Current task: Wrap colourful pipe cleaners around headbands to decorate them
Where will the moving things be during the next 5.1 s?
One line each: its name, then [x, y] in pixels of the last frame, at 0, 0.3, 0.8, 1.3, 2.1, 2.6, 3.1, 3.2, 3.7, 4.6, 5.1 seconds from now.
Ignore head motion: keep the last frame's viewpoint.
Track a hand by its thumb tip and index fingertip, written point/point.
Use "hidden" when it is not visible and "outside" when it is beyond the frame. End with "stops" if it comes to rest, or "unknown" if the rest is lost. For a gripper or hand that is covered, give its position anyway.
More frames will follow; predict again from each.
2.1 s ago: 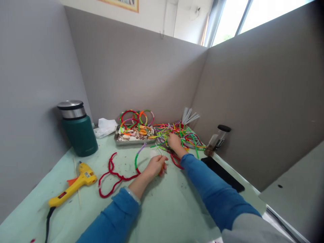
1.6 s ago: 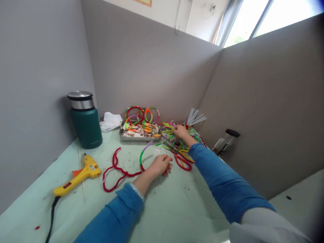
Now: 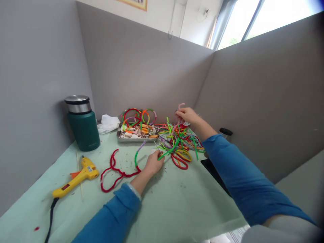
pale pink pipe cleaner: [179, 117] [164, 145] [160, 140] [165, 141] [175, 145] [180, 140] [181, 140] [180, 140] [179, 152] [186, 152] [185, 156]
left hand: [165, 157]/[164, 155] [163, 156]/[162, 154] [160, 152]/[158, 150] [165, 153]/[165, 155] [168, 161]/[167, 166] [170, 162]/[169, 159] [172, 161]/[170, 158] [168, 156]/[166, 155] [165, 156]/[165, 154] [162, 156]/[163, 157] [168, 157]/[165, 161]
right hand: [177, 113]/[176, 116] [167, 148]/[163, 147] [170, 154]/[163, 144] [169, 155]/[168, 141] [175, 147]/[172, 150] [181, 147]/[178, 147] [182, 146]/[179, 146] [181, 147]/[177, 146] [168, 153]/[167, 155] stops

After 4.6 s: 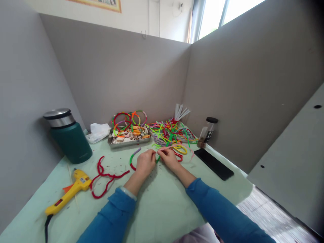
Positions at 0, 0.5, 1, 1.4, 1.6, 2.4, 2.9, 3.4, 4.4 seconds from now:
pale pink pipe cleaner: [176, 146] [174, 150] [170, 146] [170, 146] [170, 146] [168, 144] [167, 143] [166, 144] [168, 170]
left hand: [154, 154]/[155, 155] [158, 154]/[157, 159] [155, 154]/[155, 155] [155, 153]/[156, 153] [156, 152]/[156, 153] [157, 153]/[156, 155] [158, 153]/[156, 157] [160, 157]/[158, 160] [158, 151]/[157, 156]
right hand: [158, 151]/[158, 153] [159, 151]/[158, 152] [159, 150]/[159, 150] [159, 149]/[159, 151] [159, 150]/[159, 151] [158, 150]/[158, 152] [160, 149]/[159, 153] [161, 148]/[160, 152] [156, 157]/[159, 164]

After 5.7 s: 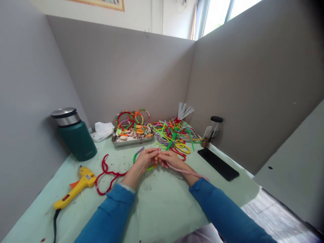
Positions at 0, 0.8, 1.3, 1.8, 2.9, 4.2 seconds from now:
pale pink pipe cleaner: [180, 170] [169, 166] [166, 164] [162, 162] [160, 162] [160, 171]
red-handled scissors: [178, 153] [175, 154] [175, 153] hidden [166, 159] [169, 154]
left hand: [160, 152]/[161, 151] [153, 146]/[154, 149] [150, 147]/[150, 148] [148, 145]/[147, 147] [149, 146]/[148, 145] [150, 146]/[149, 144]
right hand: [158, 155]/[159, 162] [172, 145]/[172, 147] [174, 150]/[175, 146] unknown

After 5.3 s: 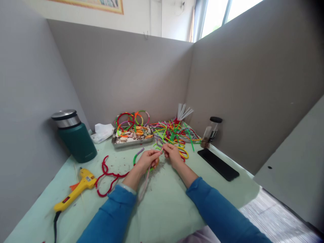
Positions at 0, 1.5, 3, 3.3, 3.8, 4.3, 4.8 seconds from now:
multicoloured wrapped headband: [145, 160] [145, 161] [146, 161] [146, 161] [146, 161] [146, 159] [151, 155]
pale pink pipe cleaner: [147, 178] [180, 139] [185, 141] [185, 141] [177, 152] [185, 159] [185, 160]
left hand: [161, 153]/[162, 155] [162, 155]/[164, 159] [158, 151]/[157, 153] [156, 151]/[155, 154] [157, 152]/[156, 154] [157, 160]/[156, 160] [157, 149]/[157, 146]
right hand: [164, 144]/[166, 150] [166, 144]/[166, 151] [169, 142]/[168, 149] [168, 143]/[167, 149] [159, 152]/[158, 152] [161, 151]/[159, 152] [164, 148]/[162, 146]

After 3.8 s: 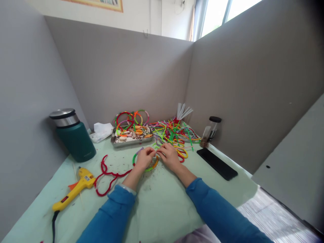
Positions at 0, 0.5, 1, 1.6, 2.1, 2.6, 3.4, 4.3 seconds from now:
multicoloured wrapped headband: [145, 160] [145, 159] [150, 154] [158, 156] [158, 156] [158, 156] [158, 150] [158, 150]
pale pink pipe cleaner: [177, 151] [185, 158] [185, 159] [178, 156] [179, 157] [179, 159] [188, 153] [184, 152]
left hand: [156, 151]/[156, 154] [157, 159]/[156, 160] [157, 148]/[157, 146] [153, 145]/[153, 146] [155, 146]/[155, 147] [152, 145]/[151, 147] [152, 145]/[151, 146] [157, 153]/[159, 154]
right hand: [158, 152]/[157, 151] [160, 150]/[158, 151] [163, 148]/[161, 145] [160, 149]/[157, 147] [158, 148]/[155, 147] [155, 151]/[153, 148] [164, 143]/[161, 146] [155, 147]/[153, 150]

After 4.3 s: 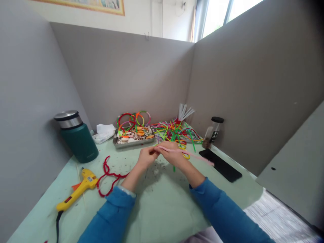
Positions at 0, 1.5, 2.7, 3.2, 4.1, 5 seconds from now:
multicoloured wrapped headband: [160, 151] [155, 151] [166, 164] [164, 163] [159, 158] [157, 158]
pale pink pipe cleaner: [186, 153] [135, 128] [175, 127] [173, 129] [172, 132] [168, 130]
left hand: [159, 154]/[160, 155] [148, 143]/[144, 144] [159, 151]/[157, 152] [159, 153]/[157, 153] [159, 153]/[156, 154] [159, 150]/[156, 151]

